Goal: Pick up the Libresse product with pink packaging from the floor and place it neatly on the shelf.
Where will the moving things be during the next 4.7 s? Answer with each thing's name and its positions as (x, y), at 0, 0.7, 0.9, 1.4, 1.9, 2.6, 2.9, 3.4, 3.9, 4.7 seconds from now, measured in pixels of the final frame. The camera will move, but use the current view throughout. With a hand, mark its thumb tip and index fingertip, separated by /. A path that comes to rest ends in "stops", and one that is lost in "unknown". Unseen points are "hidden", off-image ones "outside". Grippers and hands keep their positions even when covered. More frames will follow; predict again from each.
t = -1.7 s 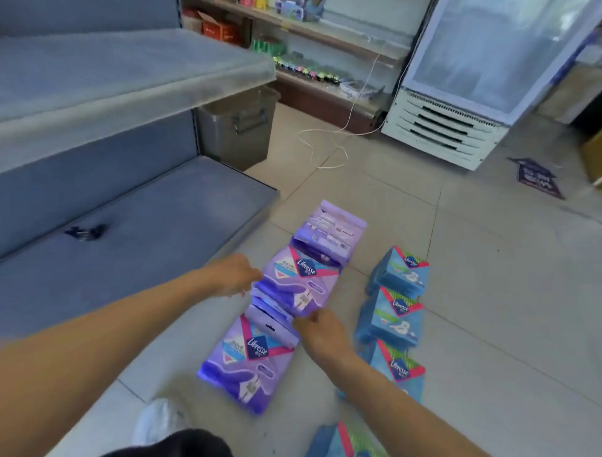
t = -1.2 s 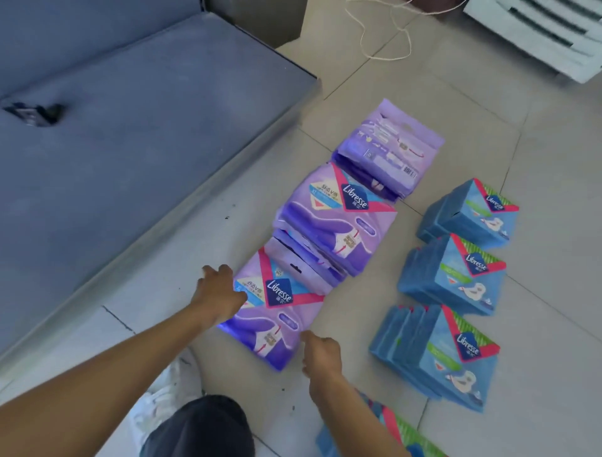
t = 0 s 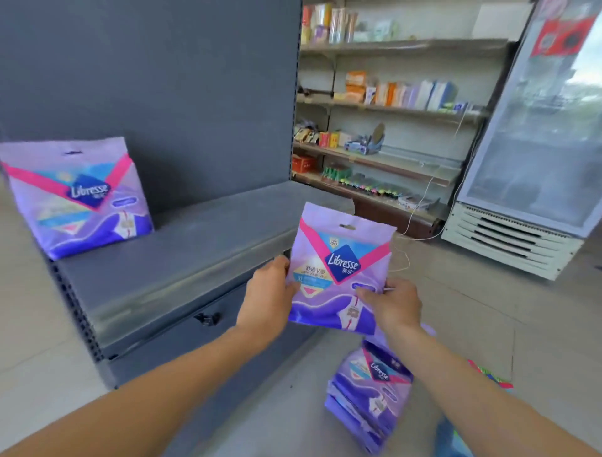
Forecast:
pink-purple Libresse pack bundle: (339, 270) (105, 199) (97, 205) (91, 211) (67, 180) stops
pink-purple Libresse pack bundle: (373, 386) (373, 386) (373, 386) (373, 386) (373, 386) (373, 386) (373, 385) (372, 386) (366, 287) (129, 224)
left hand: (292, 279)/(289, 274) (58, 228)/(45, 222) (59, 233)/(44, 227) (53, 239)/(17, 220) (166, 233)/(178, 216) (381, 357)/(377, 361) (360, 372)/(345, 354) (360, 377)/(348, 372) (346, 278)/(330, 270) (106, 234)/(72, 229)
right hand: (353, 288)/(365, 290) (133, 197)/(161, 198) (132, 208)/(159, 205) (124, 213)/(155, 206) (214, 242)/(228, 229) (411, 391)/(418, 400) (393, 394)/(402, 414) (387, 393)/(388, 401) (373, 298)/(379, 299) (151, 238)/(168, 221)

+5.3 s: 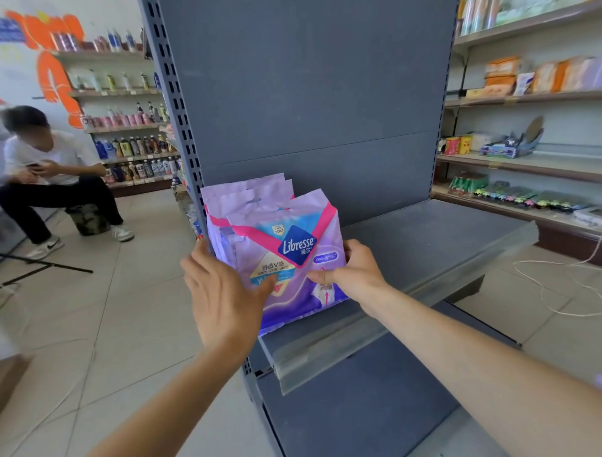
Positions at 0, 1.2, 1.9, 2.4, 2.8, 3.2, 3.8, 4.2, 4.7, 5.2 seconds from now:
pink-purple Libresse pack bundle: (287, 262) hidden hidden hidden hidden (267, 287) stops
pink-purple Libresse pack bundle: outside outside outside outside outside (476, 224) (342, 221) (320, 221) (309, 223) (309, 223)
left hand: (275, 277)/(215, 242) outside outside outside (586, 373)/(549, 363) (472, 209)/(453, 210) (358, 226)/(330, 222) (364, 236)/(355, 219) (376, 231)/(363, 216) (550, 227)/(530, 215)
right hand: (303, 273)/(325, 252) outside outside outside outside (509, 218)/(503, 207) (366, 215)/(371, 197) (340, 210)/(351, 195) (379, 223)/(380, 206) (600, 216)/(570, 198)

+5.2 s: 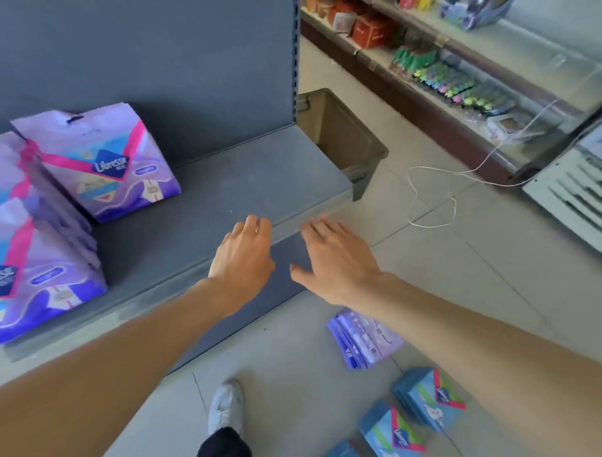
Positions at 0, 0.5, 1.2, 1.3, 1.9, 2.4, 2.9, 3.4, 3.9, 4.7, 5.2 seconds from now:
pink-purple Libresse pack bundle with back label showing: (372, 336) (372, 336) (371, 331) (373, 331) (381, 279) (242, 187) (163, 203) (129, 201) (130, 210) stops
left hand: (265, 251)/(265, 229) (384, 294)/(371, 286) (367, 318)/(355, 308) (368, 318)/(356, 307) (363, 276)/(346, 267) (212, 194)/(189, 195) (134, 221)/(109, 215) (117, 244)/(105, 225) (138, 243)/(127, 224) (371, 299)/(360, 284) (361, 316)/(357, 310)
right hand: (286, 260)/(301, 219) (408, 315)/(414, 317) (374, 326)/(377, 339) (373, 330)/(377, 336) (380, 284)/(385, 285) (243, 215)/(253, 185) (157, 222)/(175, 189) (113, 209)/(146, 190) (174, 234)/(186, 198) (397, 310)/(407, 298) (385, 335)/(384, 346)

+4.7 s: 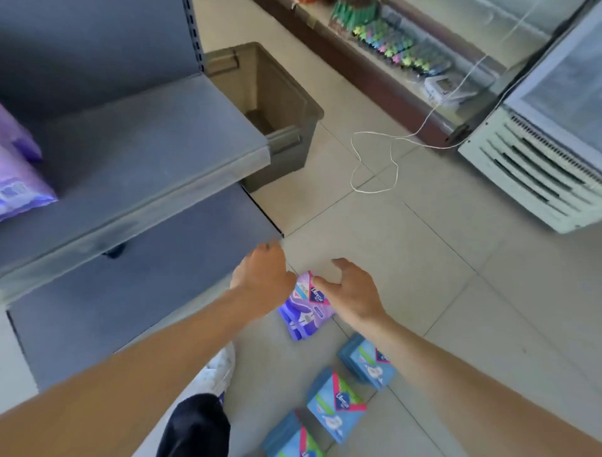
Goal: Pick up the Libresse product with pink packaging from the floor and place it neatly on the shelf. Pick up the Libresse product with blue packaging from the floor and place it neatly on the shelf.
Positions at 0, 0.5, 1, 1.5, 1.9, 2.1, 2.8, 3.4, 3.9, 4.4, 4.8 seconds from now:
pink-purple Libresse pack bundle: (307, 306) (307, 306) (309, 302) (317, 294) (258, 227) (151, 205) outside outside outside stops
left hand: (284, 267)/(276, 251) (300, 286)/(296, 281) (298, 288)/(292, 282) (298, 284)/(288, 276) (215, 240)/(200, 232) (96, 234)/(66, 224) outside outside outside (241, 309)/(231, 277) (365, 321)/(358, 296)
right hand: (315, 275)/(330, 261) (325, 303)/(324, 314) (310, 308)/(318, 317) (321, 306)/(333, 306) (270, 252)/(292, 236) (179, 233)/(202, 207) outside outside outside/(39, 189) (252, 327)/(277, 279) (419, 337)/(425, 340)

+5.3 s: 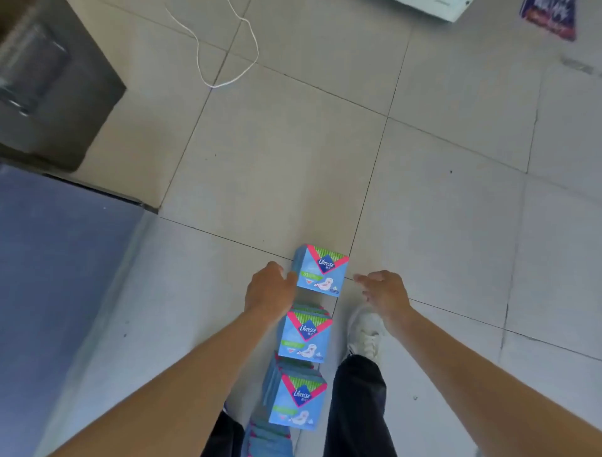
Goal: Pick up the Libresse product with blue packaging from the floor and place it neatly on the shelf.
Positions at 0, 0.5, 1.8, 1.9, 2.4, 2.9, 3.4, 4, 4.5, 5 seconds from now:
pair of blue Libresse packs: (322, 270) (325, 268) (26, 108) outside hidden hidden hidden hidden hidden hidden
left hand: (291, 269)/(281, 270) (311, 270)/(293, 268) (63, 166)/(23, 157) outside outside outside outside outside (202, 177)/(194, 160) (304, 242)/(305, 257)
right hand: (349, 276)/(366, 280) (333, 269)/(339, 274) (37, 134)/(77, 76) outside outside outside outside outside (225, 205)/(225, 163) (334, 269)/(339, 276)

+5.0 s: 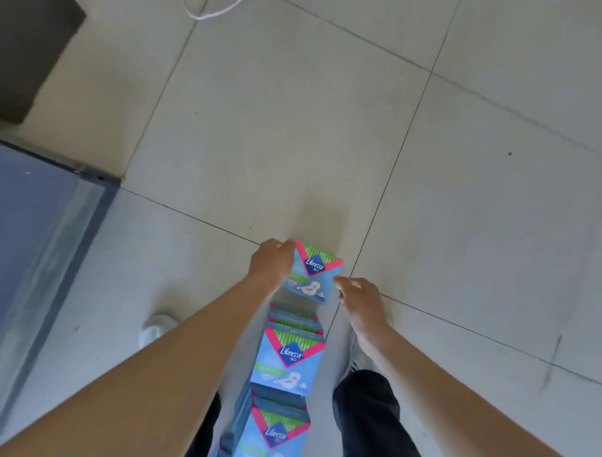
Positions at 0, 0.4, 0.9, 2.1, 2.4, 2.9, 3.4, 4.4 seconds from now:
pair of blue Libresse packs: (312, 271) (314, 270) (317, 243) hidden hidden hidden hidden hidden
left hand: (293, 239)/(294, 259) (320, 269)/(294, 262) (318, 241)/(287, 233) unknown
right hand: (333, 279)/(339, 291) (318, 277)/(331, 275) (318, 262)/(327, 246) unknown

